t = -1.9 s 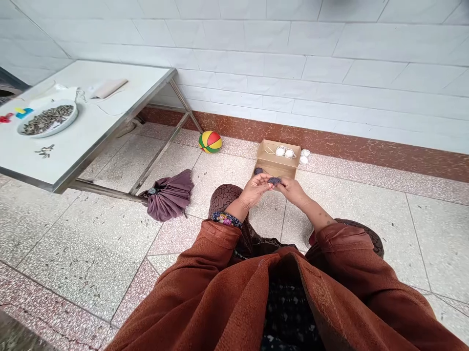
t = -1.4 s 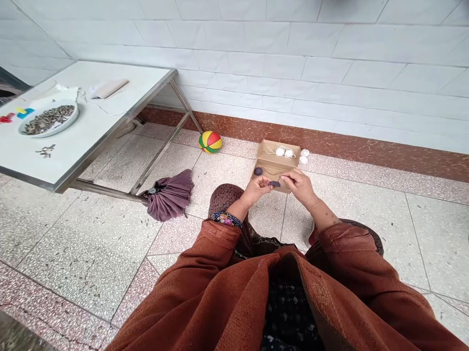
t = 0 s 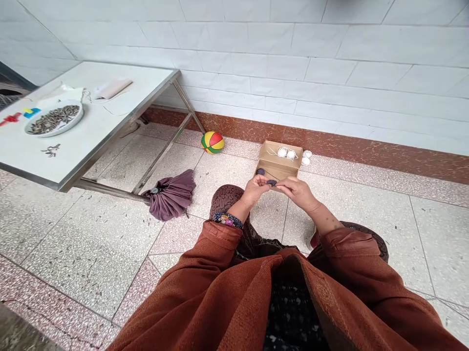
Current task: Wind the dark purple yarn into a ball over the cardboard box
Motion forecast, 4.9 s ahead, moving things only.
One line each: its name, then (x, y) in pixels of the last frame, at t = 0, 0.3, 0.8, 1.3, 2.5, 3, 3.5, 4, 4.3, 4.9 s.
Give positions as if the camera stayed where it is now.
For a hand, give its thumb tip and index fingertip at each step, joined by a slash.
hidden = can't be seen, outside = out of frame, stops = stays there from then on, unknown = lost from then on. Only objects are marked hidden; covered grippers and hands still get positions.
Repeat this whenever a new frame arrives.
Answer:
small dark purple yarn ball: (272, 182) (279, 187) (272, 184) (277, 184) (270, 182) (273, 182) (277, 187) (278, 190) stops
left hand: (274, 187)/(269, 182) (277, 190)/(273, 185) (275, 188)/(268, 183) (275, 188)/(273, 180) (274, 185)/(267, 182) (272, 184)/(269, 178) (275, 188)/(273, 183) (279, 193)/(276, 187) stops

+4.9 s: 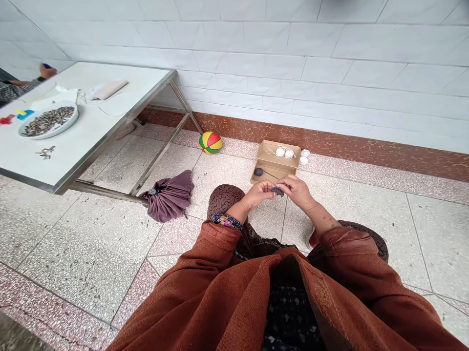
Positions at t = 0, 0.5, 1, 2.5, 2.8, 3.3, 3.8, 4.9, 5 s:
right hand: (277, 183)/(276, 186) (275, 187)/(274, 190) (279, 187)/(278, 190) (280, 190)/(278, 193) (275, 197)/(274, 200) (277, 195)/(277, 199) (281, 190)/(280, 195) (280, 193)/(279, 196) (277, 197)/(276, 200)

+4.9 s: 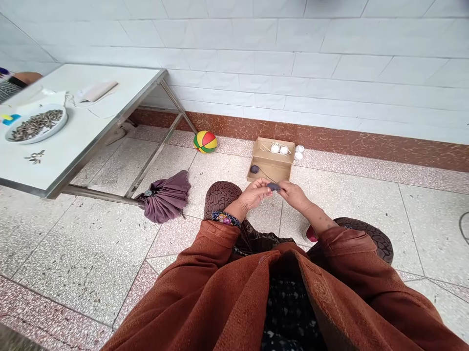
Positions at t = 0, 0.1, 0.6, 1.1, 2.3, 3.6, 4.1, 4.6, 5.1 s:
left hand: (272, 191)/(268, 186) (269, 186)/(265, 181) (270, 188)/(267, 183) (270, 188)/(266, 183) (271, 191)/(271, 184) (272, 194)/(267, 185) (275, 195)/(269, 188) (273, 195)/(269, 187) (277, 201)/(273, 192)
right hand: (275, 188)/(273, 191) (272, 192)/(271, 195) (272, 193)/(272, 196) (272, 193)/(271, 196) (274, 194)/(272, 195) (272, 198)/(270, 198) (272, 191)/(270, 194) (273, 194)/(270, 195) (275, 186)/(276, 188)

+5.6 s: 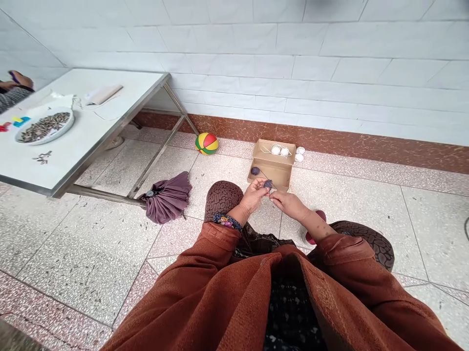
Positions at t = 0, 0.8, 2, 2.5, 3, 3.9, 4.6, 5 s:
small dark purple yarn ball: (267, 184) (291, 179) (265, 176) (264, 183) (264, 186) (266, 188) (266, 189) (262, 184)
left hand: (271, 189)/(266, 182) (294, 185)/(286, 177) (265, 180)/(261, 174) (267, 190)/(262, 181) (267, 191)/(261, 184) (266, 193)/(262, 187) (270, 196)/(263, 189) (265, 187)/(258, 183)
right hand: (271, 200)/(269, 202) (292, 186)/(291, 191) (264, 176)/(267, 183) (269, 182)/(267, 184) (266, 196)/(264, 197) (268, 196)/(268, 201) (266, 194)/(267, 197) (263, 196)/(265, 200)

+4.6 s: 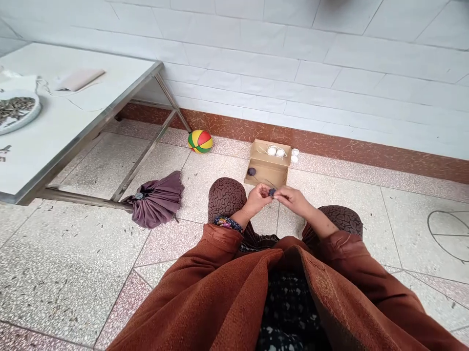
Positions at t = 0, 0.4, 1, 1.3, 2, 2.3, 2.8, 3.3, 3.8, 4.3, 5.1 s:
small dark purple yarn ball: (272, 192) (268, 187) (273, 191) (274, 190) (270, 187) (281, 198) (272, 187) (279, 193) (272, 192) (277, 192) (276, 191)
left hand: (276, 199)/(269, 192) (272, 191)/(263, 186) (276, 198)/(269, 186) (275, 194)/(272, 183) (273, 191)/(270, 182) (281, 202)/(279, 183) (276, 195)/(272, 186) (281, 200)/(279, 185) (275, 198)/(273, 188) (280, 197)/(274, 190) (279, 197)/(272, 185)
right hand: (273, 197)/(273, 200) (270, 199)/(271, 203) (276, 195)/(276, 198) (277, 193)/(276, 198) (273, 200)/(271, 202) (280, 187)/(278, 191) (276, 193)/(274, 196) (279, 187)/(280, 191) (275, 199)/(274, 201) (275, 195)/(274, 197) (275, 193)/(274, 197)

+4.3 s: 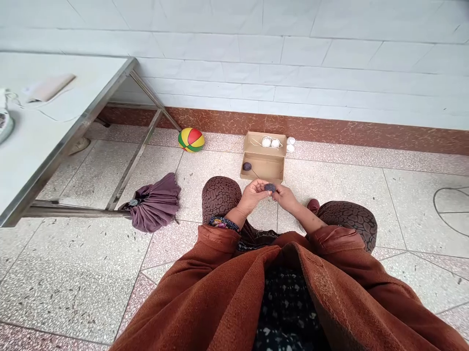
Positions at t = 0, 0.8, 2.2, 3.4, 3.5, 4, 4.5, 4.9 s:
left hand: (272, 193)/(267, 185) (271, 193)/(264, 180) (271, 194)/(265, 179) (269, 192)/(263, 177) (268, 191)/(262, 177) (269, 190)/(263, 176) (273, 197)/(270, 182) (274, 200)/(271, 182)
right hand: (269, 190)/(268, 193) (268, 189)/(268, 193) (270, 190)/(268, 195) (269, 194)/(269, 199) (267, 197)/(266, 201) (266, 199)/(267, 202) (272, 190)/(273, 196) (274, 188)/(274, 193)

